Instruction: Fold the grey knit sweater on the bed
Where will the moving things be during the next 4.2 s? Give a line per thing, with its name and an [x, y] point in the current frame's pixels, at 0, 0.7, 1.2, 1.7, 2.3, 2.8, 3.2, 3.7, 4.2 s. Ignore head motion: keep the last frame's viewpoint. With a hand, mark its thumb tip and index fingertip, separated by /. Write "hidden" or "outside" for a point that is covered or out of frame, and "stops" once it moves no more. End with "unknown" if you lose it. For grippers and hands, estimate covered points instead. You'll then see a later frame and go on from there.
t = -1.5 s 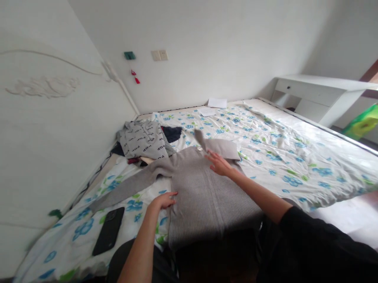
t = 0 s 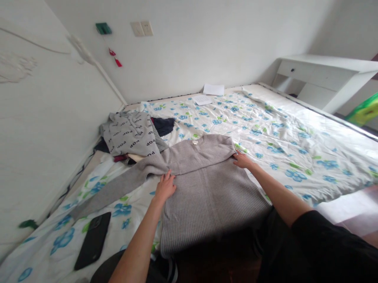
right hand: [234, 162]/[231, 157] [237, 163]/[234, 162] [236, 161]/[237, 161] [234, 153]/[235, 154] [236, 155]/[235, 157] [239, 155]/[237, 152] [242, 154]/[238, 156] [235, 157]/[236, 160] [231, 144]/[233, 146]

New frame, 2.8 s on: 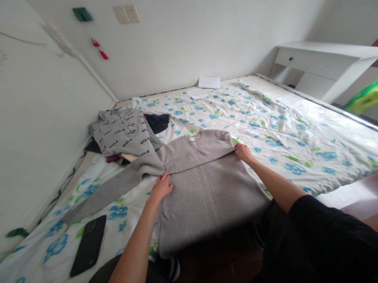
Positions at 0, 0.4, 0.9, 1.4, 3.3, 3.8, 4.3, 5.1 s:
left hand: [170, 184]/[170, 176] [170, 184]/[170, 176] [170, 184]/[170, 176] [169, 184]/[170, 177] [124, 194]/[124, 197] unknown
right hand: [237, 150]/[234, 147] [239, 149]/[235, 151] [232, 152]/[234, 155] [228, 139]/[230, 141] [222, 165]/[220, 163] [221, 160]/[217, 159] [222, 169]/[218, 168] [233, 150]/[231, 149]

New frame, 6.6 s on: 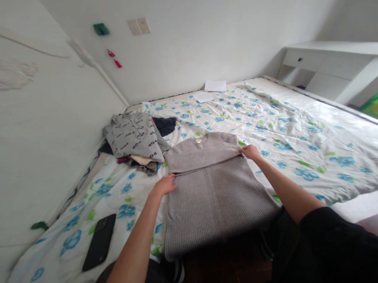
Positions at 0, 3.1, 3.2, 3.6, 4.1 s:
left hand: [174, 185]/[176, 179] [177, 161]/[177, 162] [175, 181]/[172, 181] [176, 221]/[169, 218] [180, 225]/[168, 226]
right hand: [240, 149]/[240, 152] [237, 152]/[240, 151] [242, 163]/[246, 162] [259, 196]/[263, 191] [264, 197]/[272, 194]

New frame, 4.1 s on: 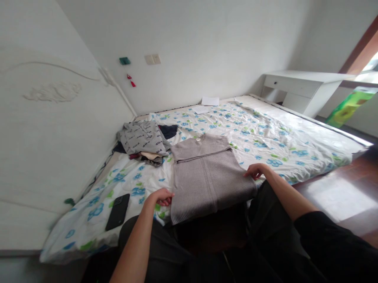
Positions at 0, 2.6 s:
left hand: [180, 197]/[171, 198] [178, 156]/[177, 156]
right hand: [243, 179]/[249, 177] [229, 145]/[229, 145]

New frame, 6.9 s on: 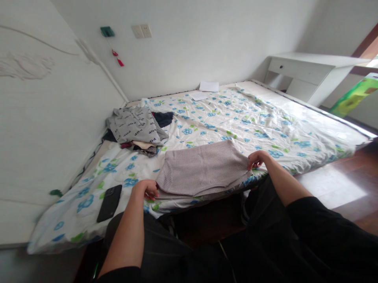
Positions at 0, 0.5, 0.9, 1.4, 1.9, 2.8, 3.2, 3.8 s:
left hand: [161, 201]/[158, 193] [167, 173]/[161, 176] unknown
right hand: [248, 174]/[251, 168] [236, 156]/[240, 156] [228, 155]/[231, 154] [229, 155]/[233, 154] [237, 158]/[238, 152] [220, 178]/[215, 177] [229, 175]/[227, 172] [244, 169]/[248, 172]

